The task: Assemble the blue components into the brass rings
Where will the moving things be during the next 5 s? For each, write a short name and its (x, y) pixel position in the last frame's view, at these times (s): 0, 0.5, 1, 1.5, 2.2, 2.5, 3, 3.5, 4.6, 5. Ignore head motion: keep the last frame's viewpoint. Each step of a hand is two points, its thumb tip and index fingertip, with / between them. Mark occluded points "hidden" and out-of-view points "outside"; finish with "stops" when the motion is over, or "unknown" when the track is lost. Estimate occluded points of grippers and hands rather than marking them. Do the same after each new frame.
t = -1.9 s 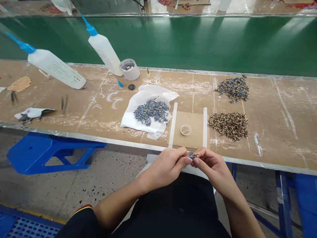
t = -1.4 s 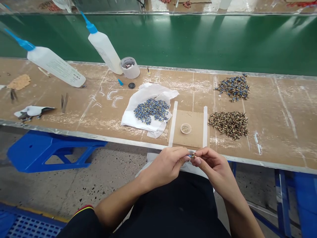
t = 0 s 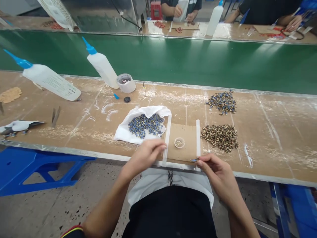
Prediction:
small blue component: (193, 161) (228, 110) hidden hidden hidden hidden hidden hidden hidden hidden
small brass ring: (197, 160) (230, 110) hidden hidden hidden hidden hidden hidden hidden hidden
small blue component: hidden hidden (158, 138) (176, 157) (177, 157) (178, 156) (180, 155) (180, 155) (176, 154) (176, 152)
thin wooden toothpick: (179, 142) (179, 142) (179, 142) (180, 143) (183, 143) (187, 151) (185, 153) (184, 153) (180, 142) (180, 142)
left hand: (166, 146)/(167, 152) (155, 132)/(156, 134) (155, 147)/(160, 142) (174, 159)/(177, 160) (177, 159)/(178, 159) (179, 159)/(180, 159) (180, 157)/(180, 158) (179, 158)/(179, 159) (176, 155)/(175, 157) (176, 153)/(175, 155)
right hand: (198, 162)/(198, 164) (229, 110)/(229, 110) (206, 145)/(205, 141) (184, 145)/(181, 144) (189, 141)/(187, 144) (194, 148)/(192, 149) (191, 150)/(189, 150) (189, 151)/(187, 151) (225, 136)/(225, 131) (236, 127)/(234, 125)

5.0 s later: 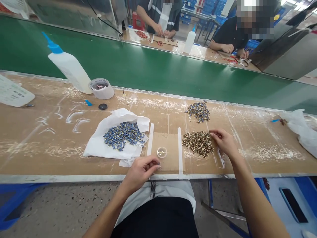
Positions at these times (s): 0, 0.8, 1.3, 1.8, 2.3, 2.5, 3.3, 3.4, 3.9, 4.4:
small blue component: (160, 164) (166, 182) (172, 183) (177, 176) (175, 188) (175, 189) (173, 178) (172, 175) (170, 173) (169, 175)
small brass ring: (211, 134) (181, 173) (175, 179) (180, 174) (177, 187) (177, 187) (176, 177) (175, 172) (172, 171) (171, 172)
left hand: (159, 166)/(158, 167) (165, 186)/(168, 186) (170, 185)/(174, 186) (172, 176)/(174, 183) (171, 189)/(171, 200) (172, 187)/(172, 197) (169, 179)/(168, 187) (169, 178)/(168, 186) (166, 173)/(168, 179) (163, 177)/(166, 181)
right hand: (211, 134)/(210, 133) (182, 179)/(183, 176) (177, 184)/(176, 183) (182, 178)/(185, 185) (180, 188)/(185, 199) (180, 188)/(185, 198) (178, 180)/(177, 179) (177, 177)/(175, 176) (174, 174)/(174, 178) (173, 175)/(173, 180)

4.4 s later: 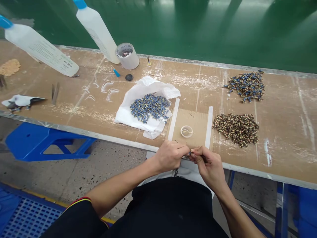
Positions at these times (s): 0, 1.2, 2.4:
small blue component: (189, 153) (196, 161) (260, 91)
small brass ring: (192, 151) (199, 162) (262, 92)
left hand: (182, 153)/(184, 157) (190, 161)/(190, 169) (149, 115)/(147, 110)
right hand: (194, 154)/(194, 159) (200, 164)/(198, 164) (261, 88)/(259, 92)

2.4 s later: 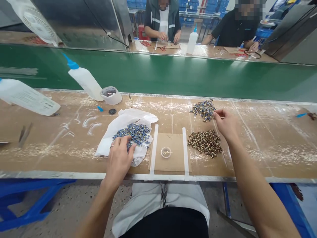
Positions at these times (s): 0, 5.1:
left hand: (133, 144)/(132, 140) (134, 149)/(138, 144)

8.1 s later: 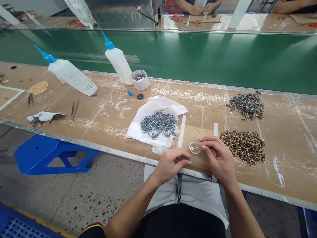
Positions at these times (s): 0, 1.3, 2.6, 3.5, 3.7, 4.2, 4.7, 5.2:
small blue component: (190, 159) (191, 160) (192, 160) (189, 162) (190, 165) (193, 170) (212, 173) (229, 158)
small brass ring: hidden hidden hidden hidden hidden (220, 147) (232, 159) (235, 154)
thin wooden toothpick: (197, 147) (198, 157) (196, 160) (194, 146) stops
left hand: (190, 161)/(191, 161) (193, 162)/(192, 162) (193, 162)/(192, 163) (189, 163)/(188, 163) (190, 167)/(189, 164) (196, 172)/(191, 168) (223, 177)/(211, 173) (228, 163)/(234, 161)
right hand: (201, 146)/(197, 148) (208, 156)/(206, 155) (203, 160)/(200, 159) (224, 147)/(221, 143) (219, 146)/(216, 142) (221, 148)/(222, 151) (239, 160)/(235, 157) (243, 158)/(236, 153)

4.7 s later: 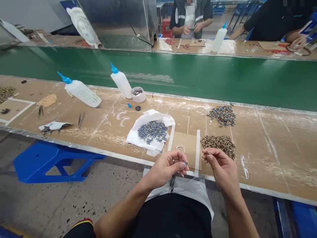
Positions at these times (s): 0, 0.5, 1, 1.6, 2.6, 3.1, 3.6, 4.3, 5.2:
small blue component: (186, 163) (195, 152) (195, 151) (197, 156) (183, 164) (192, 184) (214, 205) (213, 168) (182, 158)
small brass ring: (205, 156) (201, 151) (198, 150) (200, 156) (187, 164) (197, 184) (217, 202) (217, 166) (185, 158)
left hand: (191, 164)/(187, 164) (193, 155)/(198, 154) (193, 152)/(198, 153) (193, 152)/(190, 161) (181, 165)/(183, 167) (189, 182)/(191, 188) (205, 197)/(203, 205) (213, 169)/(209, 182) (177, 158)/(178, 168)
right hand: (208, 156)/(208, 154) (204, 152)/(202, 150) (201, 152)/(200, 152) (202, 158)/(202, 161) (189, 168)/(189, 167) (197, 188)/(195, 189) (217, 206)/(219, 215) (221, 172)/(218, 165) (186, 162)/(185, 162)

